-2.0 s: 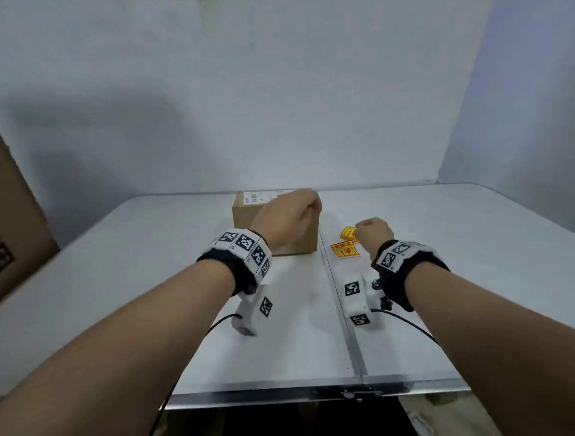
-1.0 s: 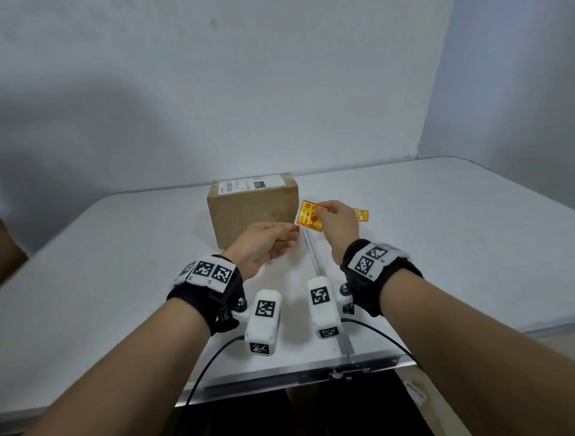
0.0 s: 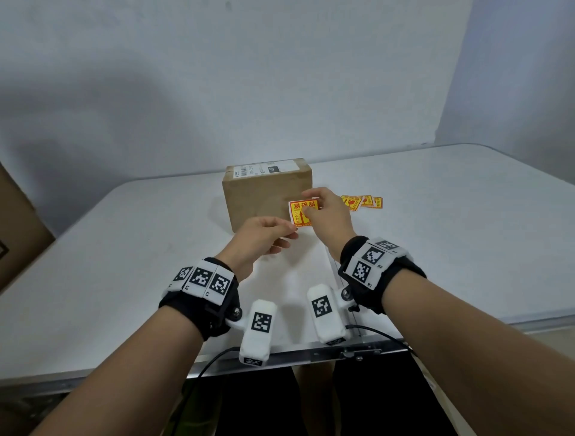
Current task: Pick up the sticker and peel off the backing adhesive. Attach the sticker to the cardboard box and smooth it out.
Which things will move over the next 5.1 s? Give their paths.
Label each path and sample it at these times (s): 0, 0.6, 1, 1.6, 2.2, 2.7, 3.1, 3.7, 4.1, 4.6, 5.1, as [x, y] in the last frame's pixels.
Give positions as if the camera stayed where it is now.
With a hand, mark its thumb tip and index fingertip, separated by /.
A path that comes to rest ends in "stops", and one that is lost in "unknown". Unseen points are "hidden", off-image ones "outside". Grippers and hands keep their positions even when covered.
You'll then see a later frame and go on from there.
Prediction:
yellow and red fragile sticker: [304, 212] [283, 209] [284, 215] [288, 219] [287, 214] [288, 213] [291, 218] [298, 214] [300, 213] [332, 213] [373, 196]
left hand: [294, 224]/[297, 228] [285, 219]/[290, 220] [283, 215]/[287, 220] [286, 216]/[290, 223] [290, 216]/[289, 222] [279, 220]/[275, 220] [287, 209]/[288, 214] [282, 209]/[283, 213] [275, 209]/[275, 214] [276, 211]/[275, 215] [342, 197]/[348, 194]
right hand: [308, 207]/[304, 193] [291, 215]/[285, 214] [288, 214]/[284, 215] [294, 217]/[288, 221] [296, 219]/[291, 222] [298, 199]/[291, 214] [294, 219]/[293, 217] [304, 213]/[301, 215] [309, 211]/[307, 214] [343, 215]/[341, 213] [387, 189]/[385, 187]

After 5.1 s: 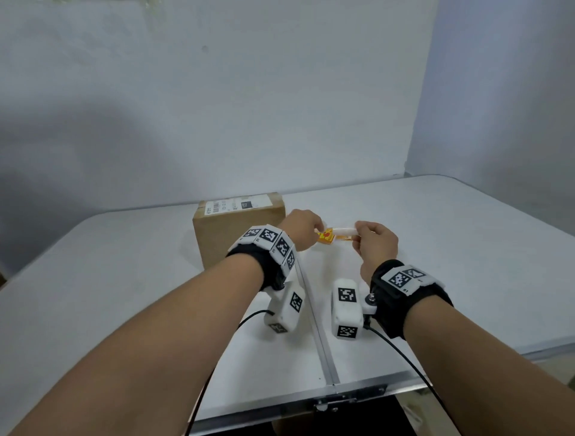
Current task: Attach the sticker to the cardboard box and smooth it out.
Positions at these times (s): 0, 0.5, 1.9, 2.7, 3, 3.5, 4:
yellow and red fragile sticker: [345, 232] [345, 230] [244, 234] [239, 222] [236, 227] [238, 226] [240, 229]
left hand: [315, 232]/[322, 229] [313, 238]/[323, 243] [232, 232]/[236, 237] [216, 217]/[226, 207] [214, 213]/[227, 208] [228, 221]/[230, 209] [227, 221]/[230, 210]
right hand: [358, 224]/[356, 222] [360, 222]/[358, 219] [250, 232]/[258, 219] [245, 212]/[244, 212] [243, 221]/[242, 221] [246, 220]/[246, 219] [247, 222]/[247, 221]

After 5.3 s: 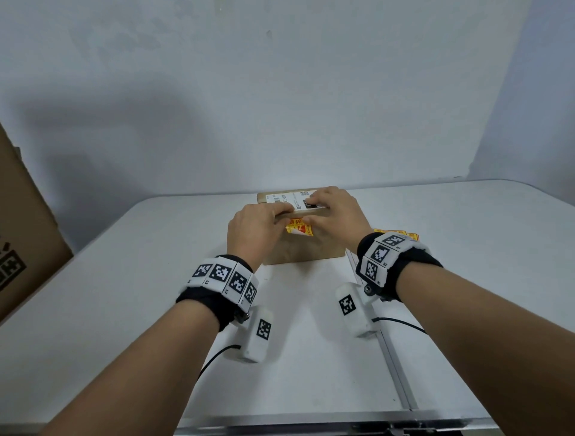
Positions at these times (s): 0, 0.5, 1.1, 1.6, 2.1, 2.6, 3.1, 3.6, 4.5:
left hand: [289, 214]/[292, 206] [308, 218]/[292, 211] [287, 219]/[290, 210] [295, 223]/[290, 209] [292, 224]/[289, 211] [305, 228]/[293, 203] [296, 238]/[291, 208] [286, 217]/[293, 203] [289, 214]/[292, 204]
right hand: [304, 217]/[306, 202] [311, 217]/[308, 202] [310, 217]/[307, 203] [309, 218]/[306, 205] [308, 233]/[309, 207] [309, 231]/[309, 204] [307, 233]/[309, 204] [304, 230]/[308, 205] [347, 181]/[337, 181]

